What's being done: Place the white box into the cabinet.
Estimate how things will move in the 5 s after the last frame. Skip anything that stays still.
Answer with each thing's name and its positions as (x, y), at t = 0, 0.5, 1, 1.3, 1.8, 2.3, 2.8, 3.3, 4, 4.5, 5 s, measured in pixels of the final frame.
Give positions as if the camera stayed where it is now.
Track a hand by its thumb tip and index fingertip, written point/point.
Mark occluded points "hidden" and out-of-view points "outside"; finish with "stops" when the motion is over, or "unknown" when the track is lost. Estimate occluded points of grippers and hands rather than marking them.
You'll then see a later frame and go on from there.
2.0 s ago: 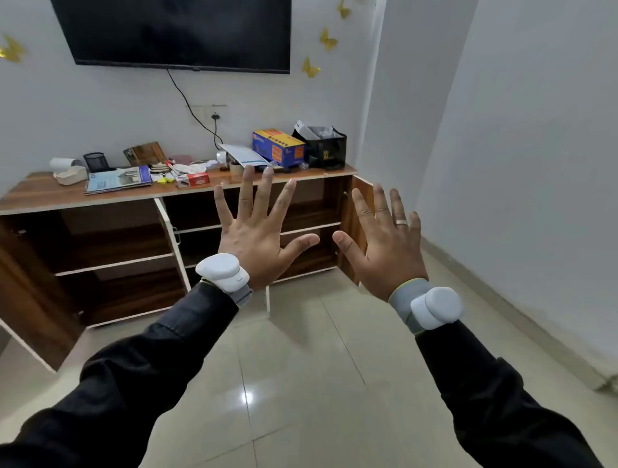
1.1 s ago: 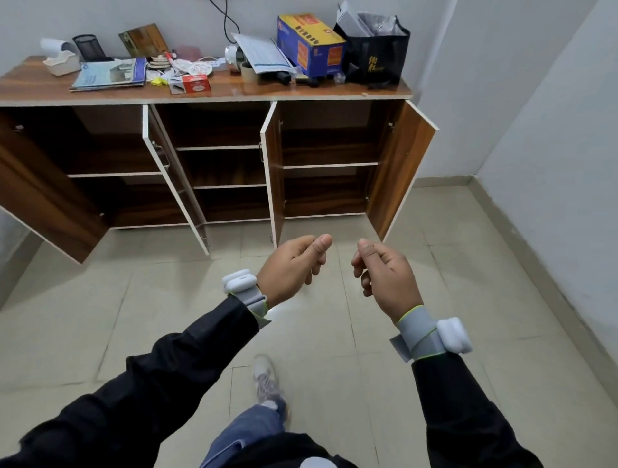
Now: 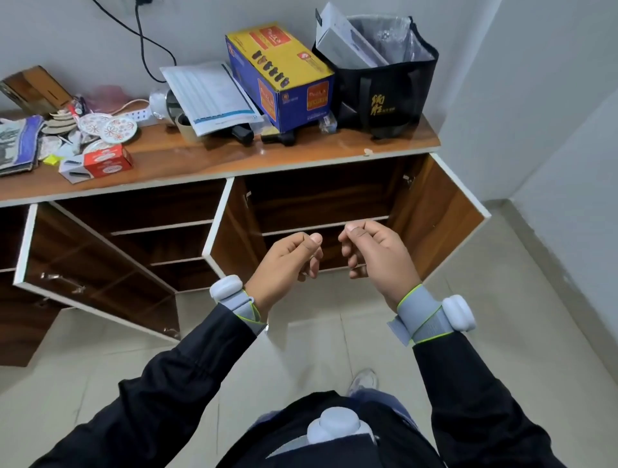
white power strip box: (348, 42) (348, 42) (348, 42) (348, 42) (361, 37) (329, 3) (264, 7) (280, 19) (304, 49) (314, 47) (324, 74)
left hand: (318, 235)/(319, 258) (314, 134)/(317, 149) (311, 54)/(311, 60) (327, 21)/(319, 22) (336, 28)/(311, 23) (286, 1)/outside (212, 25)/(182, 20) (241, 61)/(203, 48) (254, 69)/(253, 77) (279, 44)/(274, 50) (291, 68)/(287, 69)
right hand: (347, 226)/(340, 242) (335, 127)/(331, 138) (320, 55)/(316, 59) (339, 18)/(336, 21) (343, 26)/(344, 31) (337, 15)/(336, 25) (279, 28)/(278, 62) (287, 41)/(293, 48) (324, 31)/(326, 42) (339, 38)/(338, 43) (347, 65)/(346, 70)

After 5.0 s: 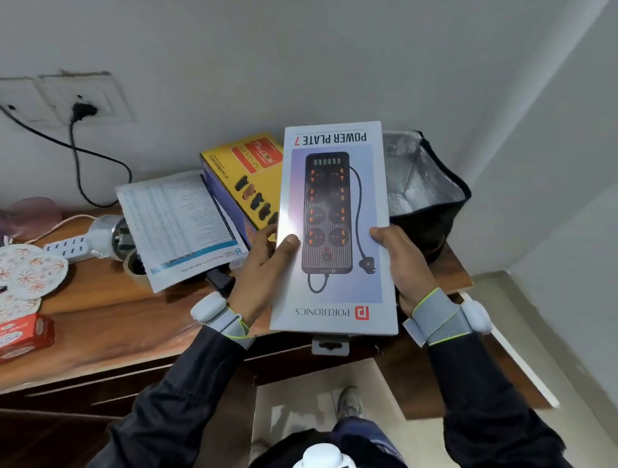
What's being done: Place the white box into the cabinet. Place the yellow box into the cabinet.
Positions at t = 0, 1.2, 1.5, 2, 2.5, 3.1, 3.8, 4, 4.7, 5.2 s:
white power strip box: (333, 227) outside outside (360, 436) (325, 420) (295, 387) (290, 356) (287, 348) (277, 355) (277, 355)
left hand: (291, 236)/(283, 224) outside/(378, 459) outside/(352, 439) (331, 429)/(308, 405) (293, 426)/(283, 413) (272, 391)/(261, 380) (273, 363)/(268, 368) (271, 360)/(266, 364) (314, 424)/(312, 421) (342, 420)/(348, 411)
right hand: (370, 229)/(366, 232) outside outside/(419, 467) (366, 455)/(370, 443) (327, 436)/(337, 426) (297, 406)/(307, 401) (283, 387)/(298, 377) (281, 377)/(290, 365) (320, 415)/(321, 416) (349, 407)/(348, 405)

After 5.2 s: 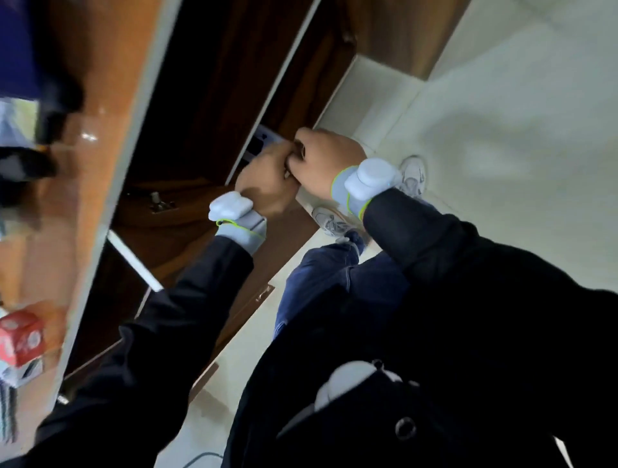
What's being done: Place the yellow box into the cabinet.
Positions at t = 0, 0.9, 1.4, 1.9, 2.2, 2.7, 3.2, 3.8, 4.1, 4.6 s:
yellow and blue shoe box: (17, 48) (17, 48) outside (35, 17) outside (12, 129) (33, 14) (205, 45) (264, 69) (332, 95)
left hand: (295, 172)/(300, 158) outside outside outside outside outside outside (128, 231)/(18, 198) (265, 211)/(159, 194) (350, 168)/(276, 140)
right hand: (292, 155)/(298, 152) outside outside outside outside outside outside (171, 189)/(154, 103) (312, 181)/(312, 105) (394, 146)/(406, 97)

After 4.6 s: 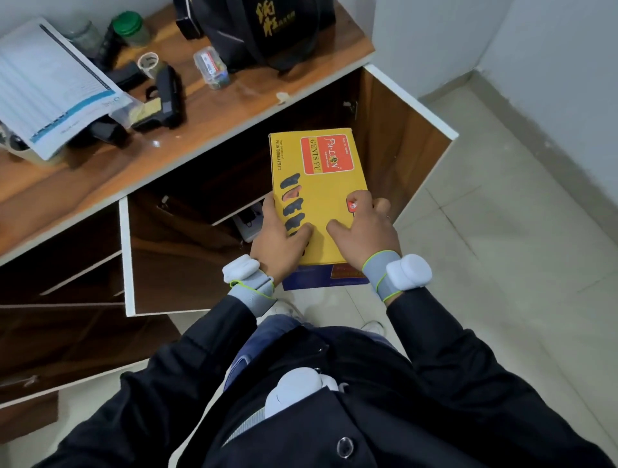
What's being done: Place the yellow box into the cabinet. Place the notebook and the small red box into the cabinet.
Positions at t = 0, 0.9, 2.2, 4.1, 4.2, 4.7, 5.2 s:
yellow and blue shoe box: (319, 201) (307, 189) (295, 209) (305, 201) stops
left hand: (307, 222)/(275, 190) (294, 209)/(287, 188) (280, 228)/(272, 218) unknown
right hand: (335, 223)/(350, 203) (312, 219)/(327, 212) (295, 234)/(303, 215) (299, 245)/(299, 246) (301, 251)/(300, 252) (289, 248)/(289, 250) (211, 186)/(205, 172)

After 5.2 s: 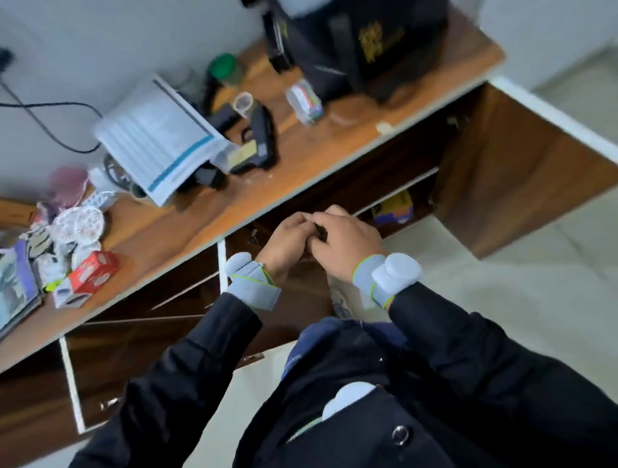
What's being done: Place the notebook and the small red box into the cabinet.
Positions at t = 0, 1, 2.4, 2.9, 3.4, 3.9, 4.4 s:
white printed booklet with blue stripe: (159, 138) (159, 138) (162, 69) (183, 64) (190, 69) (106, 145) (91, 218)
left hand: (314, 231)/(320, 228) (208, 118)/(211, 117) (171, 84)/(158, 73) (177, 90)/(160, 71) (179, 103)/(152, 66) (109, 177)/(65, 158) (123, 230)/(87, 224)
right hand: (309, 239)/(302, 221) (211, 131)/(213, 127) (191, 97)/(176, 78) (203, 88)/(188, 67) (203, 68)/(176, 48) (121, 143)/(84, 134) (118, 224)/(89, 220)

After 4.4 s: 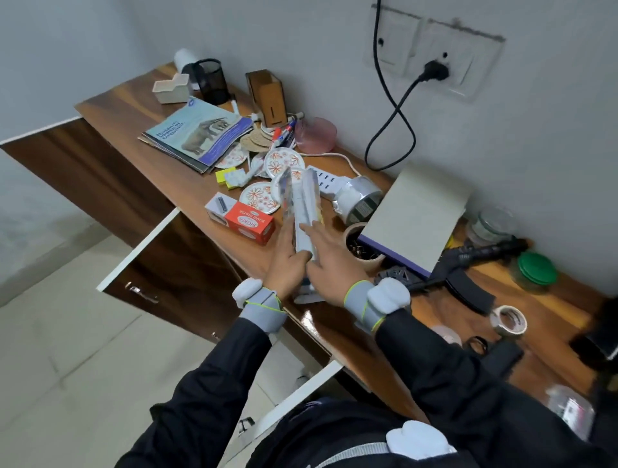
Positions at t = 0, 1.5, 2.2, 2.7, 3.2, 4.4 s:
small red and white box: (239, 218) (239, 218) (233, 218) (231, 216) (299, 204) outside
left hand: (304, 256)/(294, 214) (278, 238)/(273, 223) (252, 238)/(247, 206) (233, 223)/(239, 195) (305, 220)/(319, 194) outside
right hand: (312, 259)/(301, 224) (310, 272)/(299, 251) (262, 250)/(263, 230) (248, 237)/(251, 199) (309, 223)/(322, 197) outside

